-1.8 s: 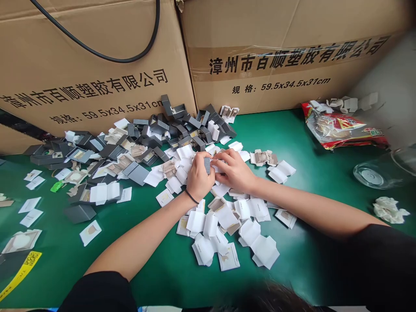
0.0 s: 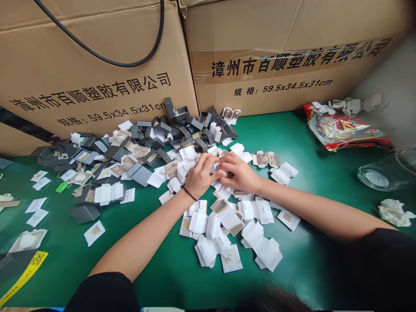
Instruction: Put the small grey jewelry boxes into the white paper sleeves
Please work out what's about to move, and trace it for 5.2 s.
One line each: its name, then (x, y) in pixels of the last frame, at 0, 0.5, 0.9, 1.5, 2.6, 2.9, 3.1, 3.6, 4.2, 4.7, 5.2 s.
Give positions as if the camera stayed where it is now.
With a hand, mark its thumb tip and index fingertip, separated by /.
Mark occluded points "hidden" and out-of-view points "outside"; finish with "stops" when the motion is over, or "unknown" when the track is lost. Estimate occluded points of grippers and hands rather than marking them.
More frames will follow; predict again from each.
left hand: (225, 173)/(218, 161) (223, 174)/(216, 161) (221, 171)/(214, 158) (211, 167)/(213, 163) (213, 168)/(215, 163) (215, 169)/(216, 164) (214, 168)/(217, 162) (214, 170)/(223, 166) (212, 169)/(221, 160) (217, 167)/(217, 157) (217, 167)/(214, 156)
right hand: (221, 174)/(220, 173) (219, 175)/(220, 174) (218, 179)/(220, 174) (219, 171)/(220, 156) (218, 170)/(214, 158) (221, 164)/(214, 157) (221, 163)/(215, 157) (219, 168)/(216, 159) (220, 172)/(214, 160) (223, 163)/(218, 156) (224, 162)/(221, 154)

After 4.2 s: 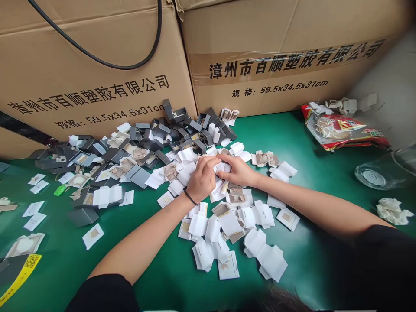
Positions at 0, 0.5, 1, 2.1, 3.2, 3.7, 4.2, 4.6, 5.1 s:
small grey jewelry box: hidden (213, 167) (212, 165) (211, 170) (210, 168) (209, 168) (215, 164) (212, 164) (220, 174)
left hand: (211, 170)/(220, 161) (216, 168)/(216, 158) (216, 168)/(213, 158) (220, 174)/(214, 169) (218, 170)/(218, 161) (216, 167)/(215, 166) (208, 159)/(212, 153) (206, 155)/(208, 156) (222, 162)/(223, 164)
right hand: (219, 173)/(213, 161) (222, 164)/(217, 157) (223, 163)/(220, 155) (216, 175)/(221, 184) (219, 170)/(217, 167) (215, 171)/(221, 169) (219, 170)/(216, 165) (220, 173)/(218, 174) (220, 185)/(223, 183)

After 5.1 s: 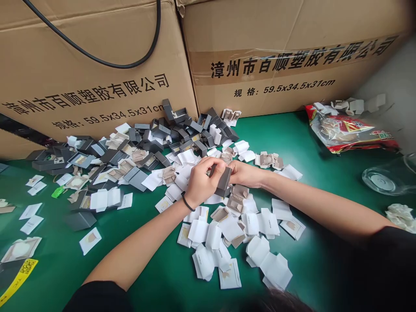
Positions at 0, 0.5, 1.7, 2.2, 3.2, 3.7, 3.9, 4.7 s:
small grey jewelry box: (222, 179) (224, 191) (261, 134) (249, 137) (228, 142) stops
small grey jewelry box: hidden hidden hidden hidden (186, 143) (199, 148) (213, 154) (204, 158)
left hand: (223, 165)/(224, 168) (224, 178)/(230, 175) (253, 140)/(251, 123) (248, 131)/(252, 123) (210, 149)/(206, 149) (194, 148)/(188, 133) (202, 151)/(207, 146) (198, 146)/(204, 149)
right hand: (222, 190)/(224, 187) (223, 198)/(224, 189) (249, 144)/(244, 142) (246, 153)/(242, 141) (230, 169)/(224, 164) (231, 167)/(229, 167) (232, 169)/(226, 163) (230, 170)/(219, 157)

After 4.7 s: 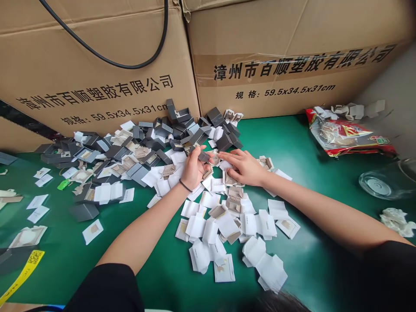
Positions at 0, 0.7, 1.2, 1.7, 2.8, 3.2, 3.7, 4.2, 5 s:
small grey jewelry box: (204, 157) (205, 157) (200, 152) (198, 150) (205, 152) (211, 155) (221, 155) (222, 157) (223, 158)
left hand: (199, 145)/(204, 148) (200, 145)/(207, 147) (192, 144)/(210, 148) (188, 144)/(209, 146) (196, 144)/(211, 149) (207, 147)/(213, 148) (222, 161)/(222, 160) (224, 171)/(224, 150) (217, 170)/(221, 156)
right hand: (229, 169)/(219, 157) (230, 161)/(229, 162) (233, 157)/(232, 157) (237, 157)/(232, 157) (218, 185)/(213, 186) (225, 169)/(220, 168) (228, 165)/(223, 163) stops

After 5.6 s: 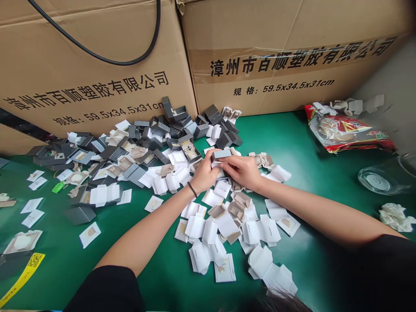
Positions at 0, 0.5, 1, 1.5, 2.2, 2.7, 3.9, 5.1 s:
small grey jewelry box: (221, 157) (216, 153) (214, 152) (213, 153) (213, 153) (204, 152) (202, 159) (212, 154)
left hand: (217, 167)/(220, 152) (218, 163)/(213, 152) (213, 155)/(212, 156) (211, 155)/(211, 154) (213, 154)/(214, 153) (206, 151)/(207, 148) (198, 150)/(203, 149) (212, 155)/(212, 153)
right hand: (224, 165)/(219, 162) (222, 163)/(224, 160) (219, 170)/(217, 166) (217, 173)/(214, 167) (218, 172)/(215, 168) (223, 166)/(219, 158) (219, 194)/(211, 186) (231, 162)/(226, 153)

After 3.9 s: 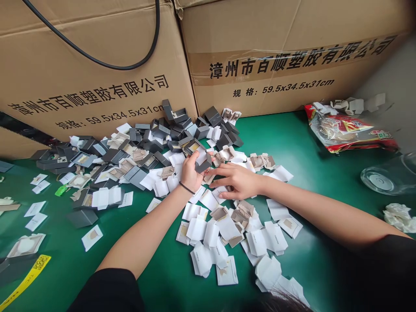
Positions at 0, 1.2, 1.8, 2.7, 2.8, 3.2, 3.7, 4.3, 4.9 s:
small grey jewelry box: (203, 161) (212, 155) (219, 157) (223, 159) stops
white paper sleeve: hidden (227, 161) (224, 163) (223, 165) (223, 165) (224, 165) (226, 166) (227, 170) (225, 170)
left hand: (198, 151)/(204, 151) (212, 156)/(213, 155) (216, 158)/(217, 160) (219, 159)/(221, 161) (219, 159)/(221, 161) (222, 161)/(222, 163) (222, 162)/(225, 160) (225, 165)/(221, 171) (223, 173)/(221, 170)
right hand: (220, 196)/(212, 188) (232, 163)/(226, 154) (230, 166)/(233, 162) (231, 161)/(230, 160) (232, 161)/(229, 160) (233, 158)/(232, 161) (231, 158)/(233, 152) (233, 160)/(232, 157) (232, 163)/(229, 160)

